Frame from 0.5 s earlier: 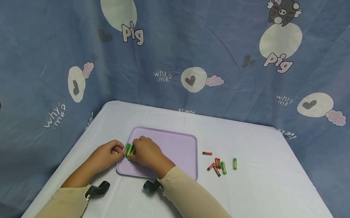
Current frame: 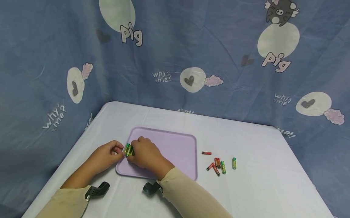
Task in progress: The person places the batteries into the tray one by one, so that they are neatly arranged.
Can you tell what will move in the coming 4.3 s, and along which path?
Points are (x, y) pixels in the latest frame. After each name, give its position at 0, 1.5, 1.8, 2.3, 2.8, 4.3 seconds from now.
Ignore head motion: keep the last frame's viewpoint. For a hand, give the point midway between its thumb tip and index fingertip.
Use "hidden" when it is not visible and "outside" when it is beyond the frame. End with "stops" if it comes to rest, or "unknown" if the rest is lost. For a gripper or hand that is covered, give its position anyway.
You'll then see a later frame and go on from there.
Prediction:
right hand: (126, 152) (146, 157) (154, 155) (172, 150) (190, 149) (224, 159)

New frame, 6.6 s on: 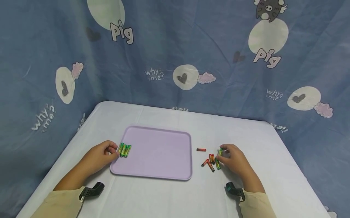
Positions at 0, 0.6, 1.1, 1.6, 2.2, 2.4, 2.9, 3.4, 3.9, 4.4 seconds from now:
green and yellow battery: (220, 153) (201, 148) (189, 145) (175, 144) (158, 147) (152, 149) (138, 151) (130, 151) stops
right hand: (212, 151) (194, 147) (181, 145) (167, 144) (151, 148) (145, 151) (132, 153) (125, 154) (124, 153) (132, 153)

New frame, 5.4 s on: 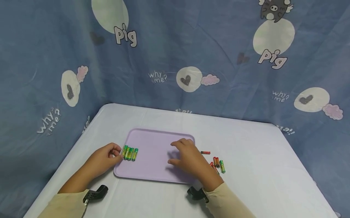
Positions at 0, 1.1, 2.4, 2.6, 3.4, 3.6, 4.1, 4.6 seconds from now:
green and yellow battery: (222, 167) (222, 167) (222, 167) (223, 167) (220, 162) (218, 160) (208, 155) (190, 150)
right hand: (165, 153) (208, 158) (216, 166) (216, 166) (214, 162) (212, 160) (202, 156) (186, 151)

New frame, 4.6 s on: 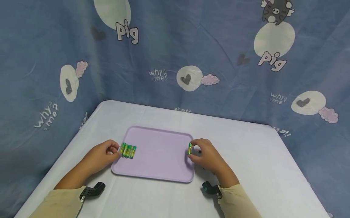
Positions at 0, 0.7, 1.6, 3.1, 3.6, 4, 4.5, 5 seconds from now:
green and yellow battery: (190, 149) (174, 145) (151, 144) (135, 151) stops
right hand: (185, 150) (169, 147) (147, 145) (131, 152) (130, 152) (129, 152) (134, 152) (149, 148)

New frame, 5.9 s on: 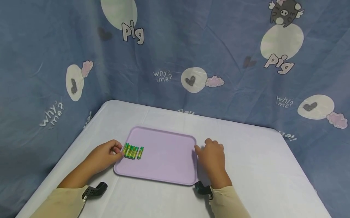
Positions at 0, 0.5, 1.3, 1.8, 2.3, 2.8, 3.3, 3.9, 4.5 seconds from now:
red and black battery: hidden hidden hidden (205, 152) (201, 149) (194, 147) (180, 148) (164, 148) (153, 151)
right hand: (196, 144) (199, 151) (202, 155) (200, 154) (195, 149) (187, 148) (173, 150) (158, 149) (149, 154)

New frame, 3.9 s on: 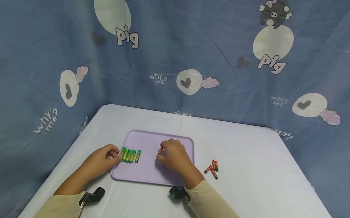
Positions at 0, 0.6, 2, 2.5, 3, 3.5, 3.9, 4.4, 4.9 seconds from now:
red and black battery: (161, 150) (150, 153) (140, 155) stops
right hand: (155, 151) (146, 157) (134, 158) (136, 156) (142, 156) (156, 153) (166, 153) (180, 156) (197, 156)

